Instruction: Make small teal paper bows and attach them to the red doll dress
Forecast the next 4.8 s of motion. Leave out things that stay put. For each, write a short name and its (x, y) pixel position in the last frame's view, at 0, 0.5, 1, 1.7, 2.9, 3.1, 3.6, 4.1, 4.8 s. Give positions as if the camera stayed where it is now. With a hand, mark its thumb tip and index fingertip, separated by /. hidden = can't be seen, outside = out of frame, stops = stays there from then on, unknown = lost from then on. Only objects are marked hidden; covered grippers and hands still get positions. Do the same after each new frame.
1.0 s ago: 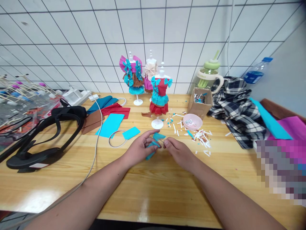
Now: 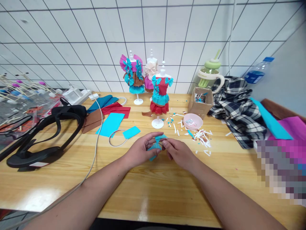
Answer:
small teal paper piece: (158, 142) (159, 141) (159, 142) (166, 135) (159, 149) (159, 147) (155, 141) (153, 142) (155, 143)
small teal paper piece: hidden hidden (143, 158) (136, 132) (129, 134) stops
black thread snips: (164, 141) (169, 141) (174, 141) (177, 136) (170, 142) (170, 142) (163, 141) stops
left hand: (162, 152)/(163, 134) (163, 152)/(164, 135) (154, 141)/(157, 140) (143, 128)/(145, 123) (162, 146)/(160, 148) (162, 147)/(161, 148) (157, 138)/(155, 140) stops
right hand: (163, 141)/(162, 150) (162, 143)/(160, 147) (165, 145)/(164, 134) (167, 139)/(171, 142) (162, 144)/(162, 145) (162, 144)/(161, 145) (165, 140)/(163, 149) stops

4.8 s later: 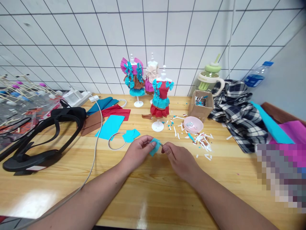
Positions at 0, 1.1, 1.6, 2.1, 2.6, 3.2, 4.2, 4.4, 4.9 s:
small teal paper piece: (155, 147) (156, 147) (157, 149) (157, 149) (157, 149) (158, 150) (158, 153) stops
left hand: (159, 142)/(157, 144) (159, 143)/(157, 144) (160, 145)/(158, 146) (161, 145)/(158, 146) (161, 145)/(157, 146) (162, 147)/(159, 150) (163, 147)/(160, 151) (162, 147)/(160, 152) (162, 150)/(160, 154)

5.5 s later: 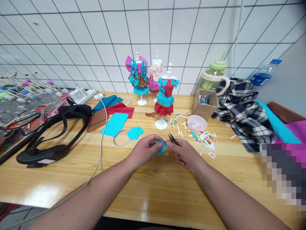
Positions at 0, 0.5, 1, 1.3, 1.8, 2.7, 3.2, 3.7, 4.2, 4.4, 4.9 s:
small teal paper piece: (161, 148) (152, 139) (166, 157) (166, 157) (166, 157) (166, 157) (165, 144) stops
black thread snips: (173, 140) (175, 152) (175, 145) (170, 146) (180, 137) (172, 145) (180, 135) hidden hidden hidden (197, 143)
thin white tape roll: (122, 138) (122, 138) (124, 137) (125, 136) (126, 128) (152, 150) (151, 142) (169, 145) (161, 136) stops
left hand: (165, 145)/(164, 144) (153, 132)/(153, 126) (136, 138)/(133, 138) (127, 138)/(125, 141) (135, 129)/(132, 128) (157, 163)/(171, 150) (154, 147)/(162, 131) (164, 151)/(171, 147) (160, 149)/(166, 145) stops
right hand: (165, 142)/(167, 146) (169, 142)/(167, 145) (174, 147)/(172, 145) (170, 148)/(164, 143) (179, 140)/(176, 138) (171, 145)/(166, 141) (181, 139)/(178, 132) (177, 139)/(168, 136) (171, 144)/(174, 136) (167, 144)/(170, 137) (168, 144)/(171, 144)

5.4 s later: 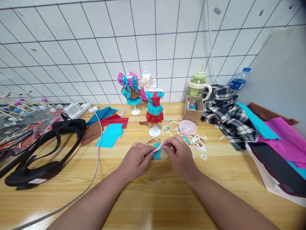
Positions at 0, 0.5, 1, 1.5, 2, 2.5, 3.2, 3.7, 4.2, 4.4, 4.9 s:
thin white tape roll: (153, 145) (154, 146) (129, 135) stops
left hand: (153, 154)/(157, 155) (151, 149)/(152, 156) (134, 137)/(133, 135) (157, 153)/(157, 150) (156, 150)/(159, 151) (158, 154)/(163, 152) (153, 150)/(155, 152) (154, 152)/(157, 154) (154, 155)/(157, 157) (155, 154)/(158, 156) (155, 155)/(158, 159)
right hand: (164, 146)/(163, 148) (160, 150)/(159, 154) (164, 148)/(164, 151) (164, 147)/(164, 150) (169, 144)/(166, 141) (162, 150)/(161, 149) (159, 154)/(153, 150) (158, 154)/(155, 152) (160, 154)/(158, 155) (160, 153)/(159, 154) (168, 144)/(167, 145)

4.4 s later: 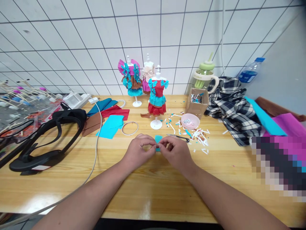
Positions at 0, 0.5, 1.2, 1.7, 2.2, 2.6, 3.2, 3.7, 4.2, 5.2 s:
left hand: (156, 146)/(159, 148) (156, 147)/(159, 151) (154, 143)/(154, 148) (153, 145)/(155, 149) (155, 149)/(156, 153) (151, 149)/(156, 148) (168, 165)/(166, 157) (157, 148)/(161, 146) (155, 154)/(156, 152) (155, 151)/(156, 151)
right hand: (161, 145)/(159, 146) (169, 137)/(168, 138) (176, 132)/(183, 115) (165, 142)/(162, 133) (161, 147)/(159, 148) (167, 144)/(168, 148) (176, 142)/(175, 144) (170, 142)/(168, 141) (160, 151)/(160, 153) (161, 150)/(160, 151)

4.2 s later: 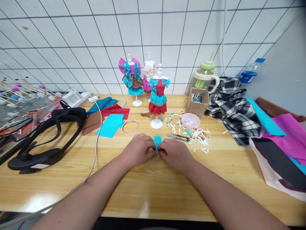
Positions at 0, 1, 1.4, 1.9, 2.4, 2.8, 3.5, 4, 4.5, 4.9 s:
small teal paper piece: (157, 142) (157, 142) (157, 143) (158, 144) (158, 145) (158, 145) (158, 147) stops

